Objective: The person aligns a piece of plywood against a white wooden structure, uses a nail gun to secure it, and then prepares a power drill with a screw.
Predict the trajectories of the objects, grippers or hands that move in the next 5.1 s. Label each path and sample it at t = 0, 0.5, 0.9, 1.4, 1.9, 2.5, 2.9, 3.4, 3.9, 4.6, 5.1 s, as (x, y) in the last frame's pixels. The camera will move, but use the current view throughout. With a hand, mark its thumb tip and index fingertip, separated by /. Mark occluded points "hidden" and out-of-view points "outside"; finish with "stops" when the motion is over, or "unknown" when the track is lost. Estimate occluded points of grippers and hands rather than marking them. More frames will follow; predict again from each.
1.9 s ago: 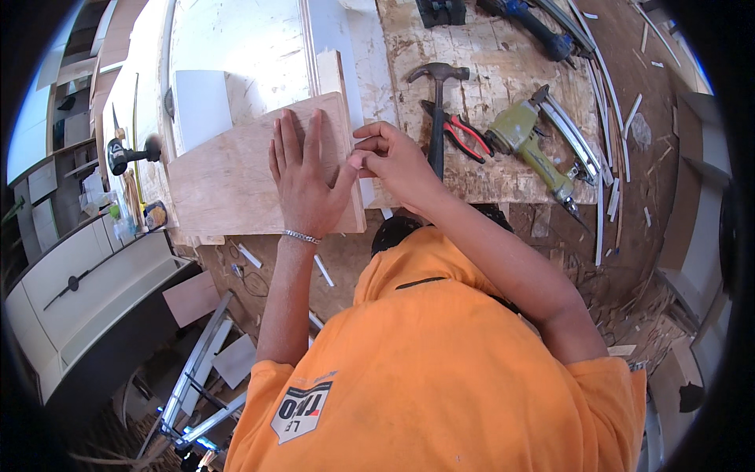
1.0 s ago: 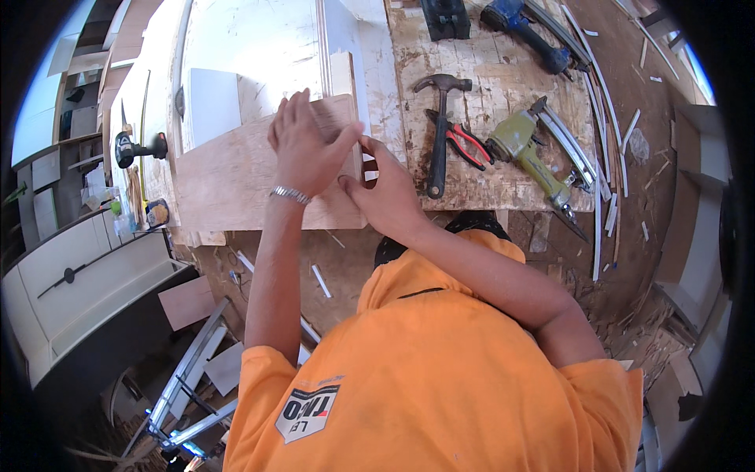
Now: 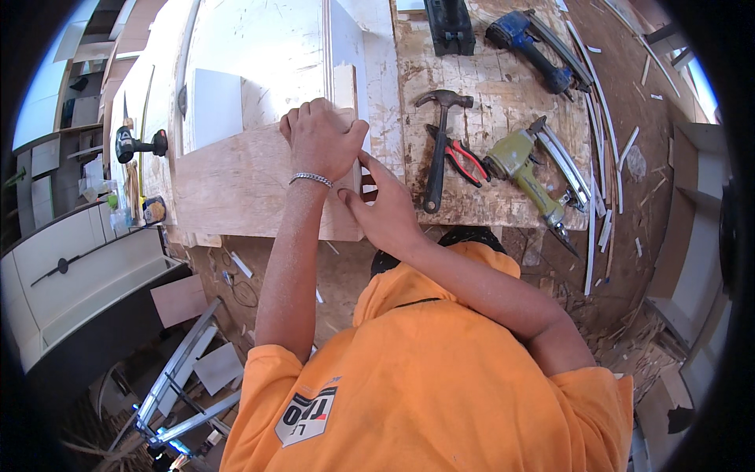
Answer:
green nail gun: (523, 168) (523, 168) (523, 168) (520, 158) (400, 69) (323, 78) (314, 85) (311, 78) (309, 88) (317, 143) (305, 163)
white-faced wood strip: (354, 151) (357, 152) (354, 99) (363, 87) hidden hidden hidden hidden hidden hidden hidden
left hand: (355, 126)/(324, 113) (356, 126)/(315, 99) (360, 124)/(298, 85) (363, 125)/(299, 82) (365, 121)/(300, 81) (373, 122)/(306, 81) (369, 166)/(316, 136) (368, 174)/(322, 143) (369, 175)/(323, 143) (301, 172)/(295, 153) (303, 172)/(299, 152)
right hand: (346, 194)/(360, 155) (344, 192)/(362, 155) (380, 192)/(396, 153) (525, 189)/(540, 156) (419, 112)/(445, 103) (361, 101)/(394, 98) (356, 108)/(385, 96) (359, 96)/(387, 90) (357, 102)/(386, 96) (369, 156)/(369, 132) (362, 170)/(355, 146)

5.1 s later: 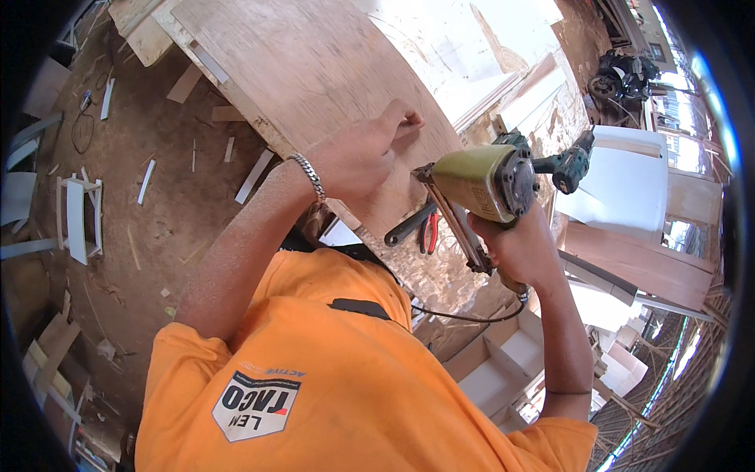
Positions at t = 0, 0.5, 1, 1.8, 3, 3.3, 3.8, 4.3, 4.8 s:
plywood panel: (321, 83) (310, 73) (306, 76) (302, 63) (307, 64) (311, 67) (311, 63) (310, 69) (308, 74)
green nail gun: (486, 189) (490, 186) (471, 252) (468, 262) stops
teal cordless drill: (567, 165) (567, 165) (567, 165) (567, 165) (567, 165) (567, 165) (567, 165) (567, 165) (548, 160)
white-faced wood strip: hidden hidden (392, 164) (392, 164) (404, 172) (407, 170) (411, 157) (405, 154) hidden
left hand: (401, 142)/(405, 121) (411, 141)/(406, 124) (372, 186)/(392, 175) (393, 149)/(405, 114) (388, 180)/(419, 153) (385, 194)/(422, 158) (371, 206)/(415, 156) (384, 208)/(420, 158) (368, 251)/(383, 233)
right hand: (472, 217)/(475, 194) (475, 217)/(478, 195) (460, 279)/(481, 252) (390, 168)/(398, 170) (414, 174)/(398, 156) (422, 173)/(398, 163) (410, 170)/(398, 156) (420, 156)/(412, 152) (524, 147)/(530, 151)

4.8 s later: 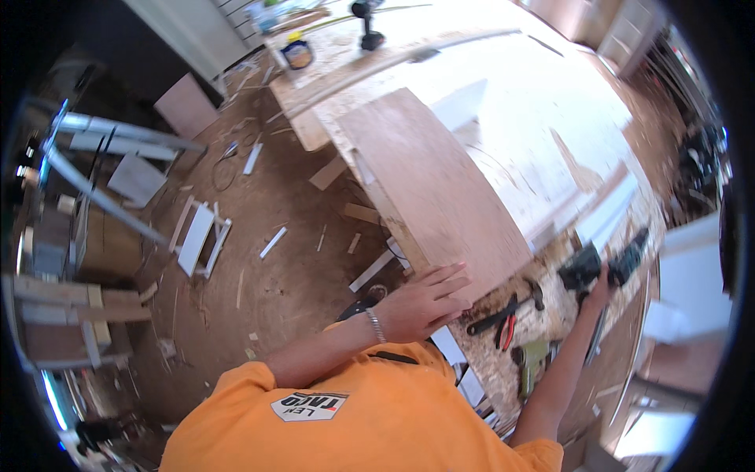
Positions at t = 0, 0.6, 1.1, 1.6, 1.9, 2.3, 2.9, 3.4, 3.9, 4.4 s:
teal cordless drill: (613, 267) (636, 309) (461, 396) (337, 322) (333, 328) (334, 332) (366, 411) (387, 430) (389, 467) outside
blue screw container: (297, 53) (297, 53) (312, 52) (362, 78) (359, 88) (368, 90) stops
small screw: hidden hidden hidden hidden hidden hidden hidden (435, 283) (456, 305) (470, 300)
left hand: (452, 313)/(466, 303) (304, 72)/(295, 61) (310, 55)/(309, 49) (348, 90)/(354, 90) (357, 101)/(372, 98) (377, 105)/(380, 106) (350, 47)/(351, 41) (441, 280)/(444, 288) (466, 299)/(461, 309) (471, 301)/(478, 318)
right hand: (601, 262)/(609, 267) (623, 311)/(616, 320) (446, 398)/(420, 409) (347, 317)/(335, 323) (340, 322)/(336, 330) (330, 321)/(347, 333) (365, 392)/(383, 397) (385, 415)/(401, 416) (371, 442)/(398, 446) (424, 424)/(458, 426)

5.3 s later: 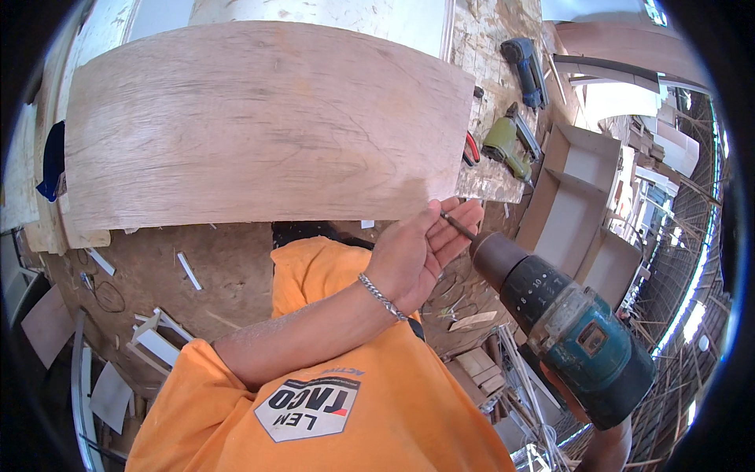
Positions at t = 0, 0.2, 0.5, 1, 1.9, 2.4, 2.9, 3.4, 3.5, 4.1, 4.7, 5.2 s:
teal cordless drill: hidden hidden hidden hidden hidden hidden hidden hidden hidden (534, 299) (581, 282) (641, 193)
small screw: hidden hidden hidden hidden hidden hidden hidden hidden hidden (467, 188) (471, 119) (464, 102)

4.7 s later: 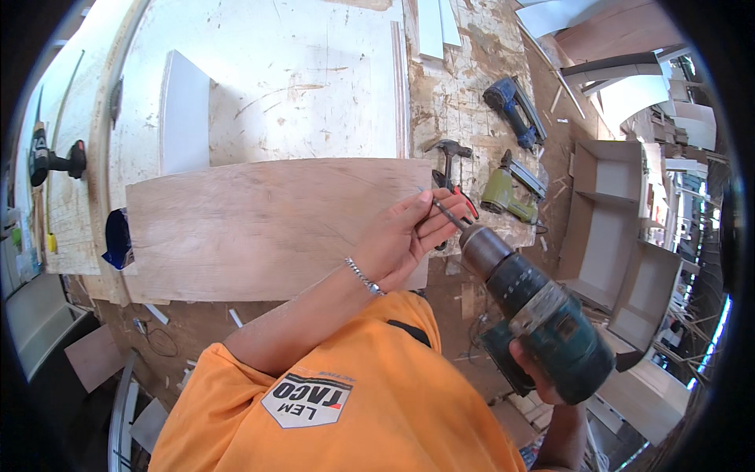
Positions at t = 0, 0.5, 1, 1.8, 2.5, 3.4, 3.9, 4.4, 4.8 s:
teal cordless drill: (549, 330) (584, 238) (592, 234) (574, 240) (540, 225) (599, 131) (514, 71) (504, 92) (504, 92)
white-faced wood strip: (410, 175) (410, 175) (410, 175) (410, 175) (410, 175) (410, 175) (410, 175) (410, 175) (395, 204)
small screw: (432, 198) (427, 183) (427, 181) (401, 173) (401, 173) (401, 173) (401, 173) (401, 173) hidden
left hand: (424, 193)/(445, 195) (413, 177)/(438, 175) (412, 174)/(440, 170) (384, 158)/(384, 147) (403, 160)/(384, 99) (394, 146)/(366, 109) (375, 160)/(355, 159) (356, 148)/(352, 144) (350, 142)/(348, 134)
right hand: (512, 348)/(522, 324) (540, 293)/(551, 288) (547, 302)/(565, 278) (544, 299)/(556, 267) (536, 264)/(552, 233) (565, 155)/(558, 143) (484, 74)/(484, 72) (391, 179)/(404, 166) (390, 194)/(374, 189)

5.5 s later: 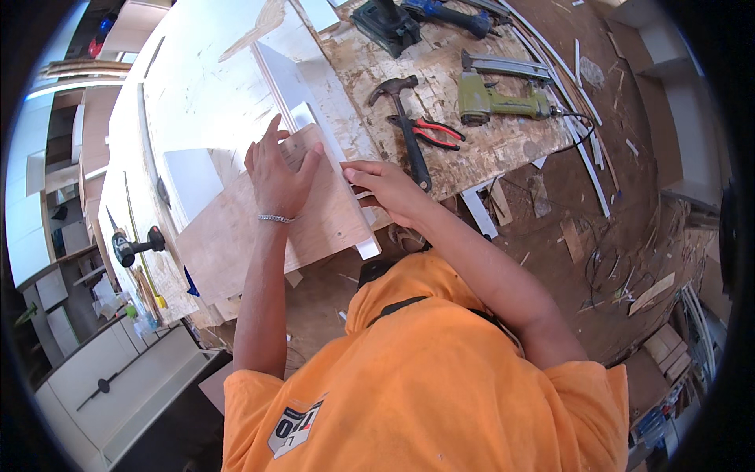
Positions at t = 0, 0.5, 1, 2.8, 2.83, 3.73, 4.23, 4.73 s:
white-faced wood strip: (340, 177) (339, 184) (344, 177) (332, 133) (297, 173) (209, 282) (230, 284) (236, 285)
left hand: (316, 145)/(279, 117) (324, 162)/(333, 154) (331, 157)/(332, 155) (237, 278)/(226, 254) (234, 293)/(224, 266) (207, 274)/(214, 263) (207, 255)/(216, 241) (216, 249)/(222, 239)
right hand: (347, 172)/(336, 171) (341, 182)/(336, 167) (365, 249)/(358, 196) (356, 254)/(368, 193) (335, 280)/(338, 226) (280, 291)/(277, 253) (262, 261)/(260, 245) (262, 259)/(261, 250)

